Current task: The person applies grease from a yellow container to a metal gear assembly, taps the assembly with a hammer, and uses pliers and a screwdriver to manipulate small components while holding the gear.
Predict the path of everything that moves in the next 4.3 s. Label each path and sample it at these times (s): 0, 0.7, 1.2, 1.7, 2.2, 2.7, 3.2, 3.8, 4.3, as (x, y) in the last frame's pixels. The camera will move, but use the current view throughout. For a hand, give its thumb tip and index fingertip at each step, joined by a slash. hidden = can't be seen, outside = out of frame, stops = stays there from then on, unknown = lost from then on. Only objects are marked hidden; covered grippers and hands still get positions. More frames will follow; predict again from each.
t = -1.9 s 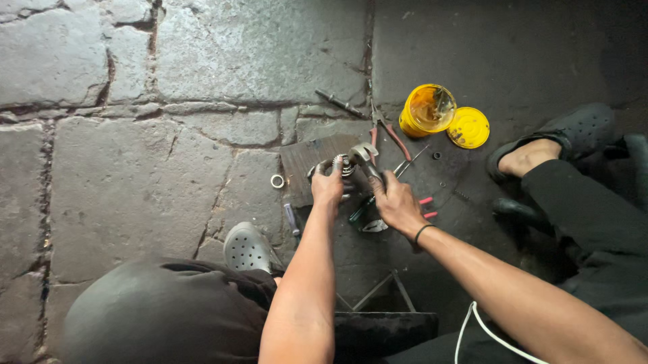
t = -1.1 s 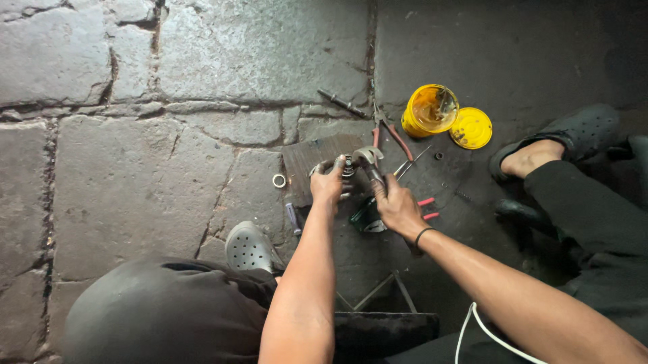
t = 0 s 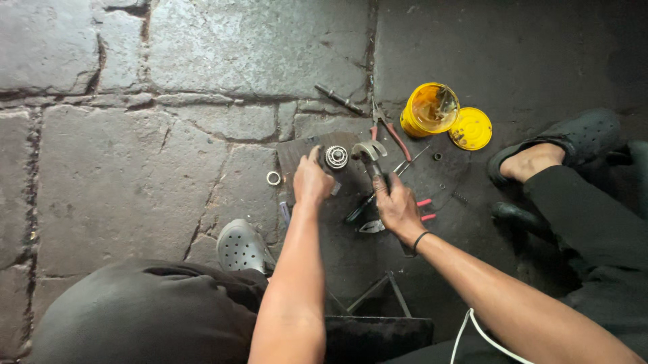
claw hammer: (378, 176) (365, 169) (364, 167) (370, 162) (367, 168) (377, 176) (378, 178) (371, 191) (371, 190)
flat metal bracket: (332, 186) hidden hidden hidden hidden hidden (309, 175) (317, 166) (317, 167)
left hand: (324, 173)/(316, 143) (340, 168)/(332, 143) (344, 168)/(331, 142) (345, 166)/(331, 140) (347, 166)/(331, 142) (343, 176)/(319, 144) (350, 175)/(318, 173) (340, 154)/(332, 158) (341, 155)/(332, 161)
right hand: (375, 177)/(383, 183) (362, 171)/(369, 171) (363, 170)/(371, 172) (368, 166)/(374, 166) (365, 170)/(371, 169) (378, 177)/(383, 184) (377, 178)/(383, 185) (367, 197)/(376, 195) (368, 193)/(376, 192)

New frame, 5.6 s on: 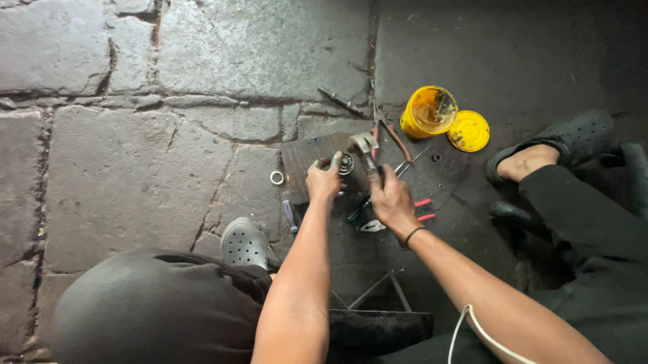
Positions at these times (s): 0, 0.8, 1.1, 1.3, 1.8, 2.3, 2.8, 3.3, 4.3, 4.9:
claw hammer: (374, 171) (376, 177) (379, 174) (381, 183) (371, 190) (378, 181) (373, 180) (373, 174) (380, 181) (430, 215)
left hand: (342, 153)/(333, 161) (341, 156)/(330, 164) (335, 158)/(333, 173) (334, 160)/(330, 173) (342, 149)/(332, 155) (340, 153)/(332, 160) (341, 156)/(331, 163) (340, 158)/(332, 165) (340, 149)/(326, 159) (340, 199)/(329, 200)
right hand: (372, 172)/(379, 172) (376, 178)/(383, 184) (380, 176)/(383, 186) (371, 186)/(378, 187) (366, 196)/(376, 191) (371, 184)/(380, 185) (365, 182)/(376, 184) (369, 179)/(378, 176) (377, 182)/(386, 182) (431, 197)/(423, 206)

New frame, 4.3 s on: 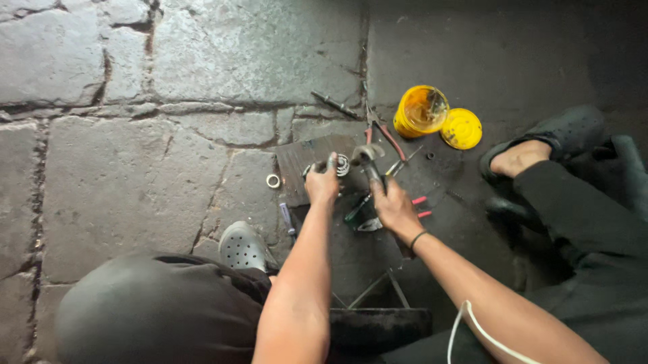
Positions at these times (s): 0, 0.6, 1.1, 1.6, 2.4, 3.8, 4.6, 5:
claw hammer: (376, 179) (427, 211) (427, 217) (424, 212) (431, 213) (403, 205) stops
red-handled combination pliers: (388, 219) (388, 219) (401, 205) (403, 207) (366, 235) (323, 189) (325, 153) (326, 144)
left hand: (335, 148)/(322, 158) (336, 198)/(325, 199) (367, 226)/(365, 226) (389, 227)/(373, 226) (380, 223)/(374, 226) (307, 204)/(293, 184) (315, 179)/(305, 157) (318, 180)/(303, 155)
right hand: (373, 180)/(382, 179) (427, 193)/(420, 202) (420, 207)/(418, 214) (414, 205)/(416, 215) (421, 205)/(418, 213) (397, 194)/(394, 200) stops

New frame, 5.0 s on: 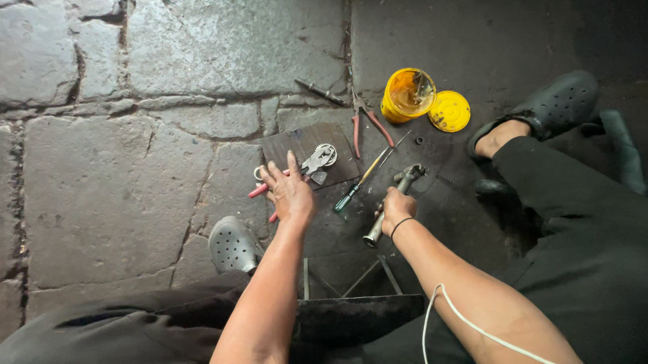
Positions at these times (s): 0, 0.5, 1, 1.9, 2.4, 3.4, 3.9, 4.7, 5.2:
claw hammer: (398, 197) (386, 177) (349, 180) (366, 162) (372, 148) (364, 144) (365, 148) (360, 173) (359, 176)
left hand: (308, 178)/(290, 153) (308, 177)/(295, 166) (316, 181)/(296, 168) (315, 180)/(296, 167) (315, 180)/(296, 167) (315, 183)/(296, 169) (314, 184)/(295, 169) stops
right hand: (389, 188)/(387, 195) (373, 172)/(376, 178) (338, 187)/(355, 180) (359, 170)/(374, 165) (366, 161)/(381, 141) (357, 158)/(367, 142) (358, 158)/(371, 147) (352, 176)/(368, 168) (353, 179)/(368, 172)

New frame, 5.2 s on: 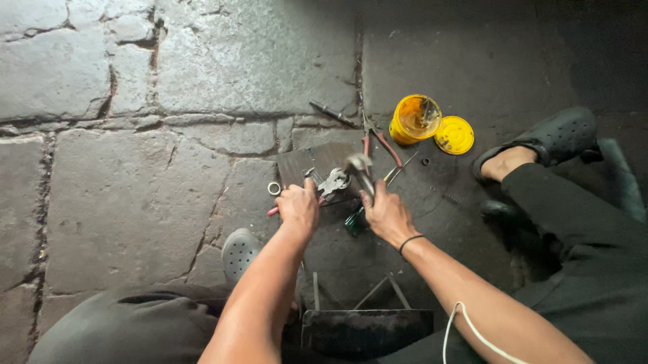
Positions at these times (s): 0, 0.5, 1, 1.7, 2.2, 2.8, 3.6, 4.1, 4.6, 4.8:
claw hammer: (369, 187) (393, 184) (389, 194) (400, 195) (369, 185) stops
red-handled combination pliers: (317, 192) (313, 183) (326, 190) (340, 226) (346, 225) stops
left hand: (323, 197)/(306, 185) (318, 191)/(304, 183) (345, 193)/(316, 184) (355, 231)/(335, 234) (336, 171)/(339, 194) (340, 169)/(341, 193) (339, 170)/(333, 195) stops
right hand: (363, 190)/(377, 184) (385, 182)/(397, 190) (383, 194)/(394, 201) (392, 187)/(404, 195) (365, 190)/(380, 184) stops

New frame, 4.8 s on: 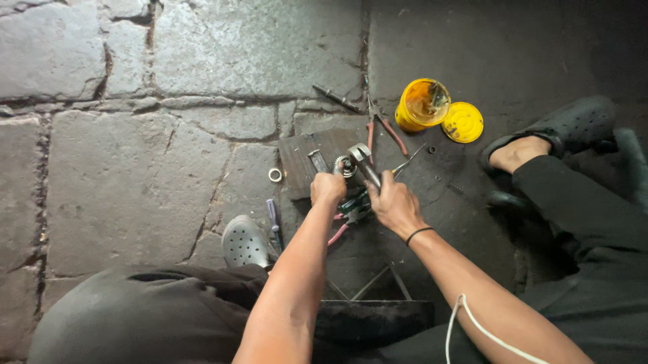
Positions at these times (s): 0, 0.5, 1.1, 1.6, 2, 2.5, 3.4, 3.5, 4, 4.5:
claw hammer: (372, 177) (374, 180) (373, 179) (392, 157) (374, 175) (377, 180) (373, 182) (372, 180) (370, 169) (378, 155)
right hand: (368, 183)/(384, 181) (369, 187)/(385, 181) (367, 184)/(381, 180) (382, 164)/(396, 144) (368, 181)/(385, 182) (371, 187)/(386, 183) (366, 189)/(384, 186) (367, 185)/(381, 185) (367, 174)/(377, 175) (369, 160)/(381, 158)

